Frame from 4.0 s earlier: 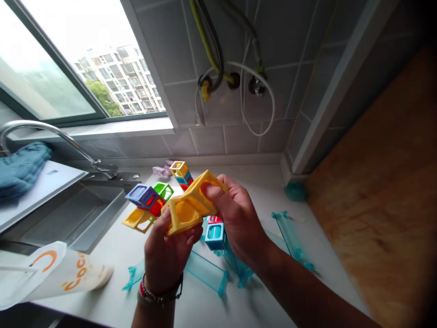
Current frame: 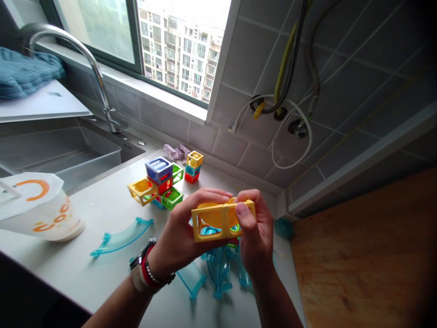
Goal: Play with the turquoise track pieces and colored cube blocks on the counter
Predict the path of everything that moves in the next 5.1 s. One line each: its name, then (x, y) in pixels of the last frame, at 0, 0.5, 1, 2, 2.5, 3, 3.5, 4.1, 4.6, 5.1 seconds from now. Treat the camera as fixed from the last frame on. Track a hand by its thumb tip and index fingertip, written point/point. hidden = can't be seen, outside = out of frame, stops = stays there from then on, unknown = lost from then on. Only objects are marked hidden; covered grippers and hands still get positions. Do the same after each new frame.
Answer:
yellow cube block: (208, 222) (206, 193) (229, 271) (116, 247) (133, 253) (154, 248) (154, 249) (141, 224) (140, 225) (138, 240)
yellow cube block: (239, 219) (235, 206) (210, 226) (113, 303) (128, 302) (152, 293) (153, 292) (148, 256) (145, 259) hidden
yellow cube block: (195, 159) (195, 159) (195, 159) (195, 159) (202, 162) (209, 165) (209, 164) (213, 171) (184, 203) (182, 214)
turquoise and red cube stack: (192, 173) (192, 173) (192, 173) (192, 173) (192, 173) (197, 176) (192, 177) (166, 177) stops
left hand: (234, 244)/(228, 204) (222, 215)/(219, 186) outside/(228, 252) (92, 313)/(154, 256) (117, 303)/(164, 264) (146, 293)/(179, 260) (150, 289)/(178, 253) (141, 245)/(172, 226) (139, 246)/(168, 227) (152, 247)/(150, 215)
right hand: (240, 203)/(236, 211) (238, 204)/(237, 201) (223, 183)/(220, 186) (190, 162)/(205, 151) unknown

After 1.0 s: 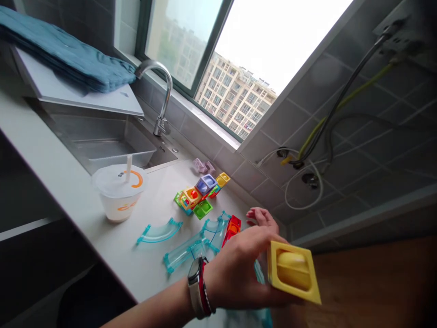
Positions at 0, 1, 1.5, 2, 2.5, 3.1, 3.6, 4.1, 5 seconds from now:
yellow cube block: (294, 272) (212, 239) (209, 247) (216, 247) (215, 248) (207, 226) (205, 227) (204, 237) (199, 234)
yellow cube block: (260, 242) (219, 274) (212, 280) (219, 280) (217, 280) (213, 252) (210, 254) hidden hidden
yellow cube block: (223, 179) (223, 179) (228, 183) (233, 187) (234, 186) (248, 197) (241, 219) (235, 226) (228, 235)
left hand: (304, 314)/(291, 260) (223, 274)/(232, 252) (217, 276)/(227, 261) (225, 276)/(231, 262) (225, 275)/(229, 256) (219, 241)/(224, 233) (216, 242)/(220, 234) (216, 246)/(212, 221) (215, 253)/(213, 224)
right hand: (262, 211)/(253, 211) (221, 181)/(234, 176) unknown

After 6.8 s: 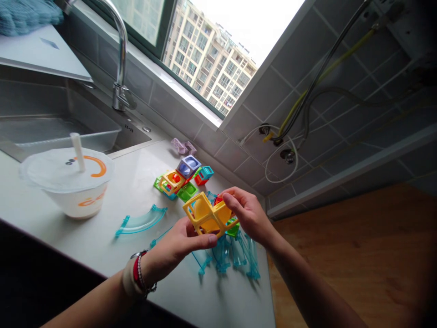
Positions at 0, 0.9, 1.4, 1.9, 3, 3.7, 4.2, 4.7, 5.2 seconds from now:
yellow cube block: (198, 209) (204, 259) (202, 253) (201, 223) (207, 188) (229, 178) (227, 184) (229, 188) (229, 189)
yellow cube block: (209, 227) hidden hidden (205, 241) (216, 198) (225, 197) (220, 201) (221, 203) (221, 205)
yellow cube block: (223, 214) (238, 259) (233, 253) (229, 231) (224, 185) (236, 201) (231, 209) (232, 212) (231, 216)
yellow cube block: (171, 183) (169, 184) (174, 193) (205, 191) (275, 195) (270, 193) (267, 196) (263, 204) (256, 203)
left hand: (219, 238)/(222, 219) (217, 280)/(225, 241) (216, 270)/(223, 235) (218, 249)/(221, 228) (215, 186)/(215, 181) (232, 188)/(225, 184) (224, 184)/(221, 190) (227, 188)/(222, 190) (228, 189)/(224, 192)
right hand: (224, 197)/(219, 204) (176, 194)/(173, 186) (178, 197)/(180, 196) (206, 191)/(206, 191) (280, 202)/(271, 197) (277, 202)/(271, 192) (265, 206)/(262, 194) (265, 202)/(258, 203) (260, 205)/(251, 206)

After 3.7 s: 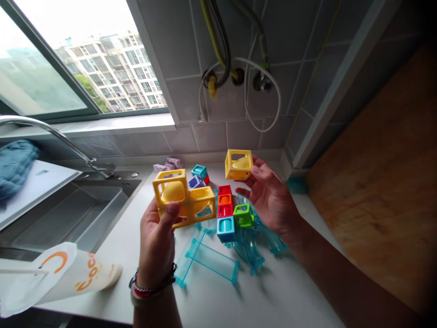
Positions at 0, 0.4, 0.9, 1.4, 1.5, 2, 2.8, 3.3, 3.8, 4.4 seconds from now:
yellow cube block: (171, 189) (183, 192) (190, 193) (190, 195) (191, 195) (192, 194) (199, 198) (203, 197) (206, 198) (207, 199)
yellow cube block: (180, 213) (182, 218) (188, 217) (188, 220) (189, 220) (191, 220) (195, 221) (202, 223) (207, 221) (208, 223)
yellow cube block: (202, 204) (206, 215) (211, 216) (210, 223) (211, 223) (213, 222) (218, 225) (224, 224) (229, 220) (229, 222)
yellow cube block: (239, 165) (227, 176) (227, 192) (214, 197) (214, 197) (215, 197) (223, 204) (226, 199) (229, 196) (229, 200)
left hand: (173, 202)/(180, 194) (167, 201)/(185, 200) (176, 202)/(191, 198) (178, 201)/(193, 199) (178, 202)/(193, 198) (188, 201)/(193, 190) (209, 208)/(199, 193) (190, 204)/(202, 196) (224, 213)/(209, 189) (224, 214)/(209, 195)
right hand: (253, 170)/(249, 157) (233, 191)/(231, 172) (231, 185)/(230, 189) (225, 194)/(221, 200) (226, 195)/(226, 193) (224, 193)/(222, 178) (208, 231)/(214, 190) (211, 220)/(226, 169) (239, 190)/(227, 173) (232, 192)/(227, 193)

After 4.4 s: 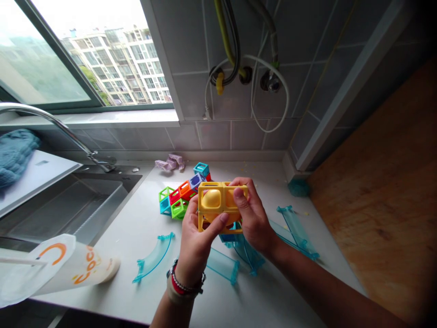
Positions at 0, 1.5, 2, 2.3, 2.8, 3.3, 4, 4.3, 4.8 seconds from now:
yellow cube block: (211, 197) (194, 204) (174, 227) (168, 229) (179, 206) (181, 204) (193, 193) (189, 202) (193, 208)
yellow cube block: (211, 220) hidden hidden hidden hidden (192, 225) (194, 215) (193, 223) (196, 232)
yellow cube block: (233, 220) (225, 219) (220, 219) (217, 219) (213, 219) (213, 222) (213, 214) (213, 222) (217, 234)
yellow cube block: (235, 198) (212, 193) (208, 214) (203, 218) (205, 197) (207, 197) (213, 192) (210, 200) (214, 208)
left hand: (227, 212)/(212, 192) (211, 211)/(189, 187) (210, 237)/(179, 192) (207, 237)/(178, 197) (206, 213)/(197, 193) (199, 209)/(182, 185) (197, 210)/(191, 188) (197, 215)/(186, 187) (199, 223)/(194, 190)
right hand: (237, 191)/(232, 191) (222, 204)/(220, 188) (225, 234)/(212, 194) (222, 244)/(210, 199) (221, 223)/(208, 190) (217, 216)/(214, 185) (209, 187)/(213, 179) (189, 199)/(196, 191) (196, 219)/(207, 199)

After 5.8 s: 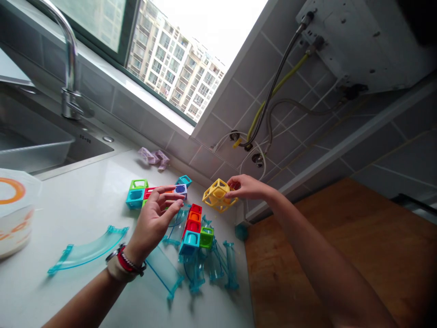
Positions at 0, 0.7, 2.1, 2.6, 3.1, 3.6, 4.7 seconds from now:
multicolored cube block assembly: (150, 194) (150, 194) (150, 194) (150, 194) (150, 194) (150, 194) (161, 193)
left hand: (183, 201)/(177, 189) (180, 201)/(179, 200) (181, 203)/(181, 203) (183, 202)/(184, 203) (208, 236)/(209, 236) (218, 314)/(208, 314) (164, 199)/(165, 187)
right hand: (225, 198)/(227, 191) (224, 193)/(225, 189) (222, 192)/(225, 188) (222, 192)/(224, 189) (227, 204)/(229, 191) (241, 233)/(237, 222) (193, 317)/(184, 315)

